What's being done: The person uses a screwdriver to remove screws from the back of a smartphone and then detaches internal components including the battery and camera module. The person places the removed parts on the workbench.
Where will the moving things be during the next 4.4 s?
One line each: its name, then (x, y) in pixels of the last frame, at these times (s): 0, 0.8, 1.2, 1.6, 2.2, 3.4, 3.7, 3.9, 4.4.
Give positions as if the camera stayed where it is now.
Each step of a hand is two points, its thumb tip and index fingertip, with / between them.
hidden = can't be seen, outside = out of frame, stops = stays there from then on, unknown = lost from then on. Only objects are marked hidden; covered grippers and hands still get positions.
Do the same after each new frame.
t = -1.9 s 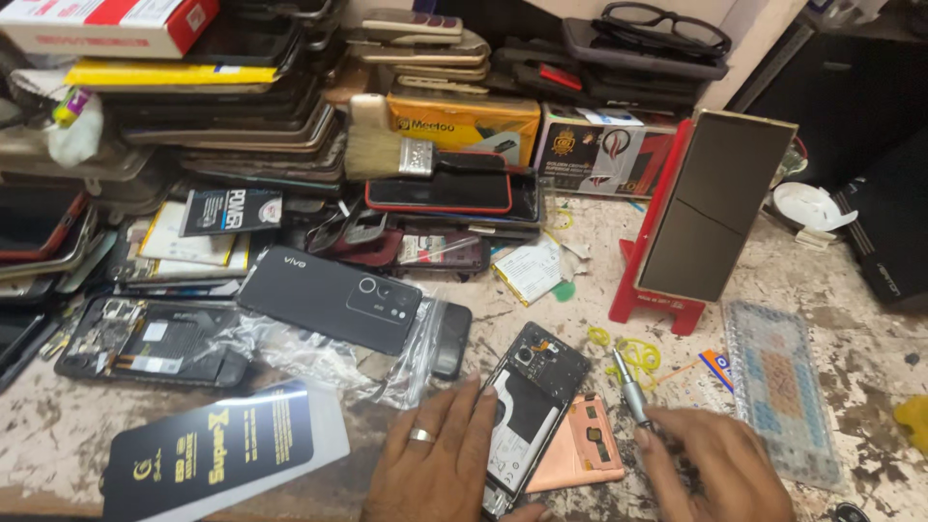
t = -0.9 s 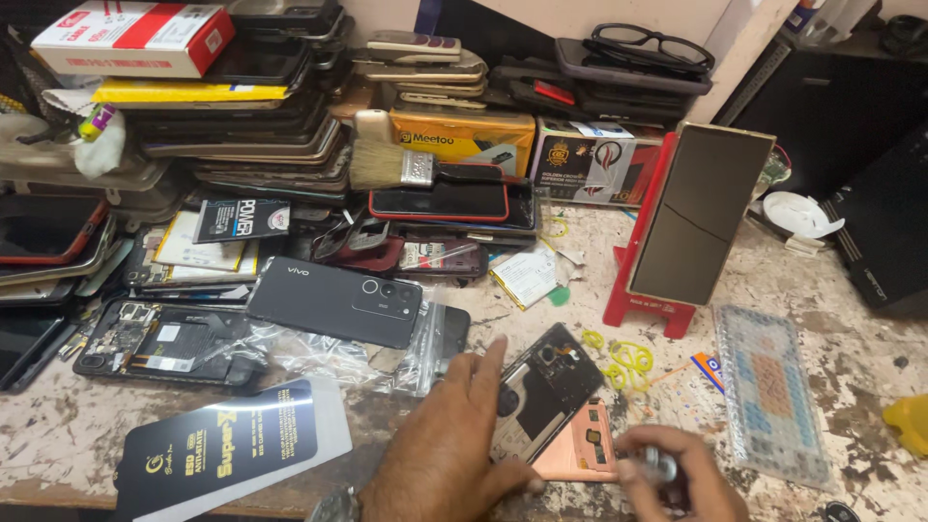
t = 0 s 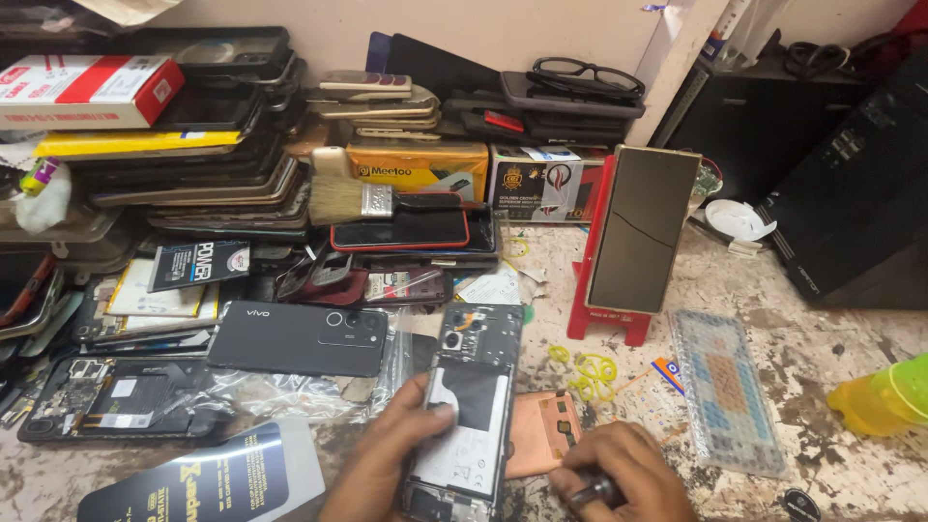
opened smartphone with exposed battery: (464, 413) (462, 414) (469, 424) (472, 431) (473, 432) (464, 436) (478, 459) stops
silver precision screwdriver: (597, 489) (650, 438) (613, 436) (570, 438) (546, 424) (570, 434) (569, 449) (580, 463) (610, 445)
black motherboard cover plate: (480, 342) (486, 356) (493, 372) (495, 378) (494, 377) (486, 377) (500, 411) (498, 417) (499, 421)
left hand: (443, 404)/(463, 375) (435, 331)/(522, 424) (454, 348)/(526, 423) (459, 352)/(528, 406) (461, 354)/(519, 400) (446, 353)/(513, 399) (455, 385)/(520, 425) (459, 390)/(517, 421) (452, 397)/(532, 438)
right hand: (558, 475)/(576, 469) (644, 444)/(662, 387) (603, 448)/(632, 429) (563, 448)/(591, 434) (561, 465)/(557, 433) (573, 452)/(574, 424) (567, 464)/(567, 442) (572, 478)/(574, 458) (606, 462)/(613, 437)

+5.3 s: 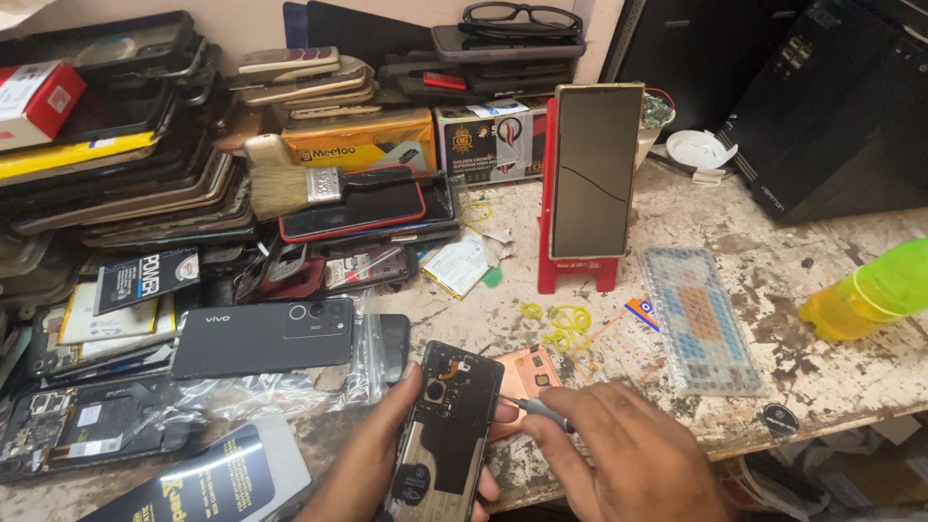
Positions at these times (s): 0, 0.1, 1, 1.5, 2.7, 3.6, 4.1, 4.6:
opened smartphone with exposed battery: (447, 435) (444, 434) (436, 432) (429, 436) (435, 458) (428, 474) (424, 475) (434, 474)
silver precision screwdriver: (548, 413) (535, 406) (545, 391) (532, 406) (518, 403) (520, 400) (536, 406) (550, 427)
black motherboard cover plate: (461, 386) (459, 386) (449, 380) (444, 383) (455, 397) (442, 406) (435, 407) (447, 413)
left hand: (416, 364)/(509, 410) (409, 366)/(496, 401) (400, 363)/(477, 389) (393, 367)/(480, 394) (405, 383)/(473, 364) (393, 398)/(459, 370) (384, 396)/(467, 401) (398, 398)/(491, 413)
right hand: (534, 429)/(548, 391) (535, 426)/(539, 386) (547, 408)/(541, 364) (541, 430)/(531, 399) (526, 426)/(527, 396) (515, 411)/(517, 359) (540, 429)/(537, 396) (549, 448)/(547, 420)

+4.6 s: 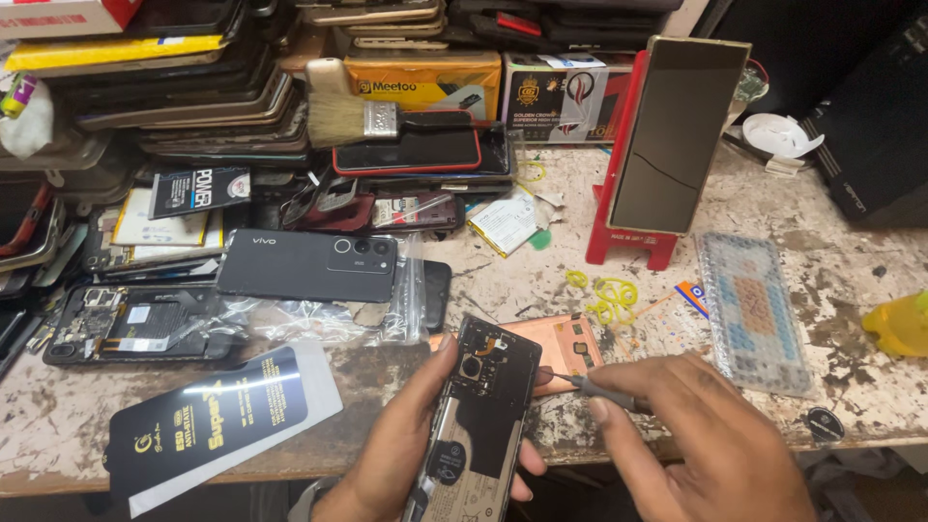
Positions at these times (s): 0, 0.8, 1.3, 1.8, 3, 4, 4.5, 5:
silver precision screwdriver: (606, 393) (524, 410) (521, 401) (536, 372) (562, 384) (537, 362) (521, 346) (551, 340)
black motherboard cover plate: (494, 364) (498, 364) (494, 360) (492, 342) (477, 362) (489, 369) (493, 366) (490, 359)
left hand: (447, 341)/(538, 371) (444, 347)/(522, 363) (446, 343)/(525, 374) (443, 324)/(523, 355) (422, 339)/(515, 362) (435, 353)/(502, 339) (446, 349)/(513, 355) (438, 343)/(505, 326)
right hand: (602, 414)/(604, 385) (526, 431)/(525, 399) (507, 433)/(522, 373) (523, 409)/(517, 327) (565, 404)/(565, 380) (528, 378)/(532, 338) (533, 393)/(522, 355) (547, 374)/(553, 317)

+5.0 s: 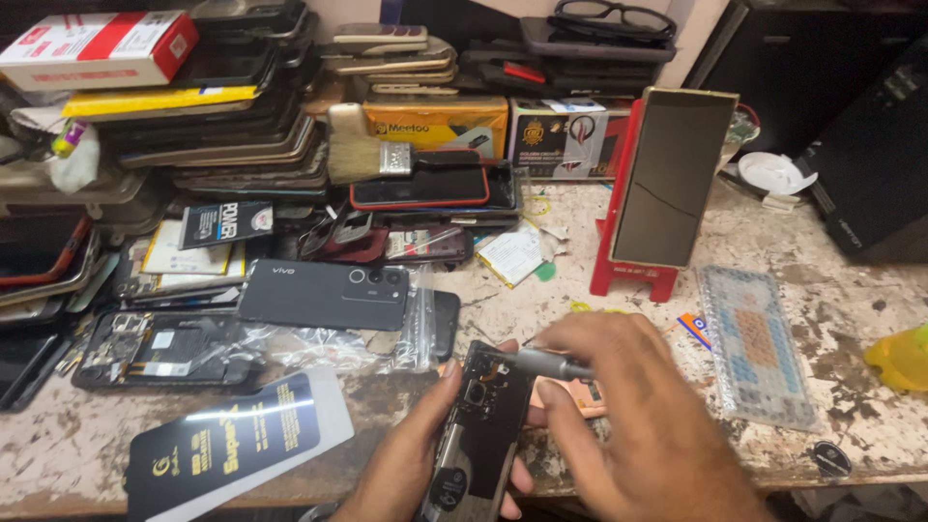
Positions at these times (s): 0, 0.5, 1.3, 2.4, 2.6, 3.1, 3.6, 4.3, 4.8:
silver precision screwdriver: (551, 364) (545, 370) (601, 399) (541, 376) (550, 376) (567, 371) (576, 383) (596, 385) (577, 397)
left hand: (445, 367)/(509, 353) (446, 366)/(508, 355) (445, 361)/(534, 389) (445, 373)/(516, 373) (445, 374)/(514, 374) (445, 368)/(519, 380) (436, 366)/(516, 379) (448, 364)/(535, 382) (449, 370)/(533, 380)
right hand: (548, 396)/(553, 343) (541, 390)/(539, 349) (604, 420)/(600, 384) (551, 415)/(548, 376) (562, 409)/(549, 359) (547, 398)/(560, 337) (578, 400)/(573, 382) (591, 403)/(592, 374) (576, 423)/(586, 397)

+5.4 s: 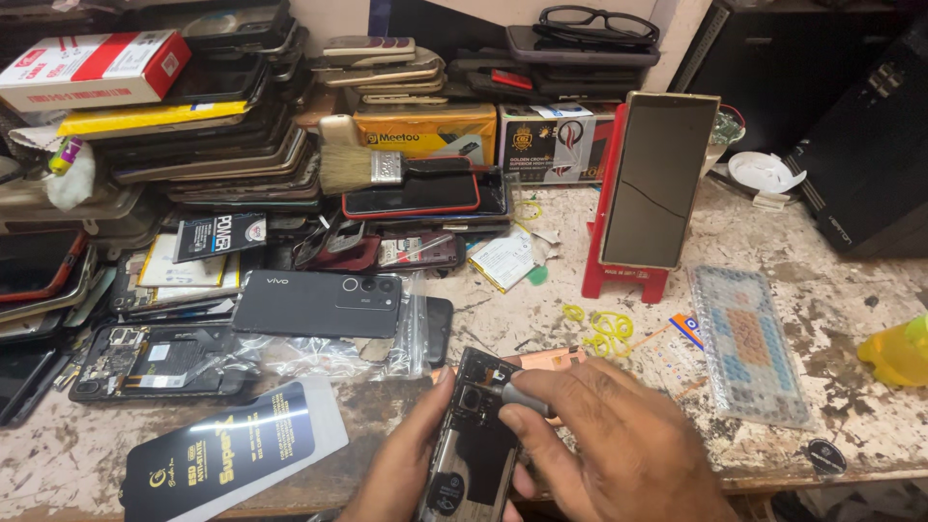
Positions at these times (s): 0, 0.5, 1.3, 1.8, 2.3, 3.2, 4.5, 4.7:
opened smartphone with exposed battery: (473, 439) (475, 441) (453, 438) (462, 443) (461, 434) (468, 431) (450, 438) (417, 439)
silver precision screwdriver: (526, 399) (542, 396) (581, 390) (553, 408) (631, 393) (600, 448) (662, 356) hidden
black motherboard cover plate: (487, 389) (493, 389) (470, 388) (478, 397) (477, 394) (478, 397) (543, 347) (530, 297)
left hand: (443, 379)/(517, 399) (448, 373)/(523, 408) (418, 367)/(515, 400) (421, 379)/(511, 396) (421, 368)/(512, 385) (422, 379)/(519, 395) (399, 377)/(498, 387) (361, 390)/(475, 398)
right hand: (512, 417)/(523, 381) (521, 419)/(543, 347) (581, 410)/(576, 391) (565, 432)/(559, 405) (634, 416)/(638, 390) (544, 428)/(539, 378) (596, 343)/(597, 320) (570, 304)/(568, 285)

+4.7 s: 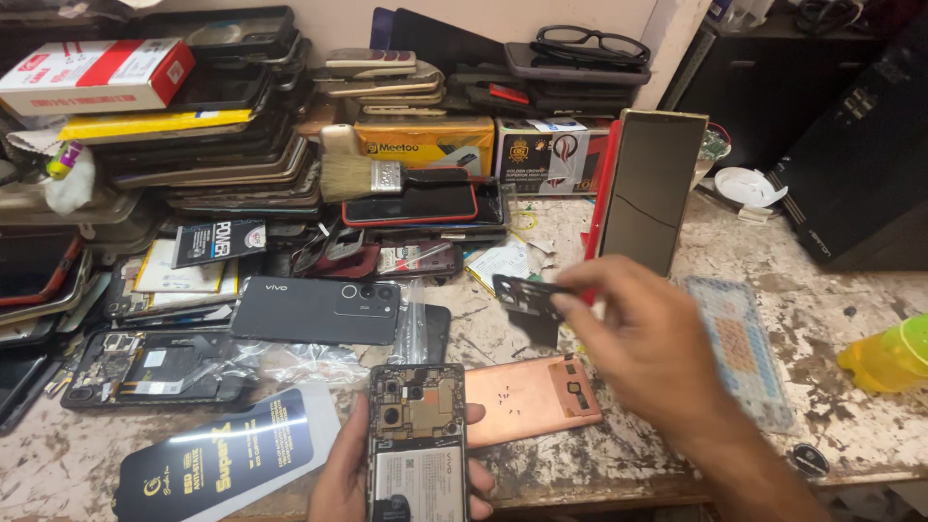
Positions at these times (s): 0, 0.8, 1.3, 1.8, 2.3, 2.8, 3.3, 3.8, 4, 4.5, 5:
opened smartphone with exposed battery: (418, 447) (422, 441) (445, 435) (462, 442) (467, 446) (469, 449) (464, 444) (466, 441) (470, 444) (473, 441) (465, 426)
black motherboard cover plate: (529, 306) (479, 309) stops
left hand: (362, 397)/(474, 405) (362, 386)/(480, 406) (387, 379)/(499, 397) (397, 389)/(457, 380) (405, 400)/(460, 396) (413, 401)/(487, 390) (408, 390)/(485, 387) (405, 388)/(470, 383) (410, 392)/(473, 386) (422, 390)/(485, 386) (407, 376)/(489, 377)
right hand: (568, 313)/(566, 295) (609, 307)/(583, 282) (667, 417)/(657, 398) (497, 457)/(493, 415) (495, 444)/(496, 426) (496, 441)/(517, 417) (494, 435)/(508, 404) (480, 458)/(477, 434) (470, 456)/(463, 434) (471, 451)/(463, 425) (458, 493)/(472, 456)

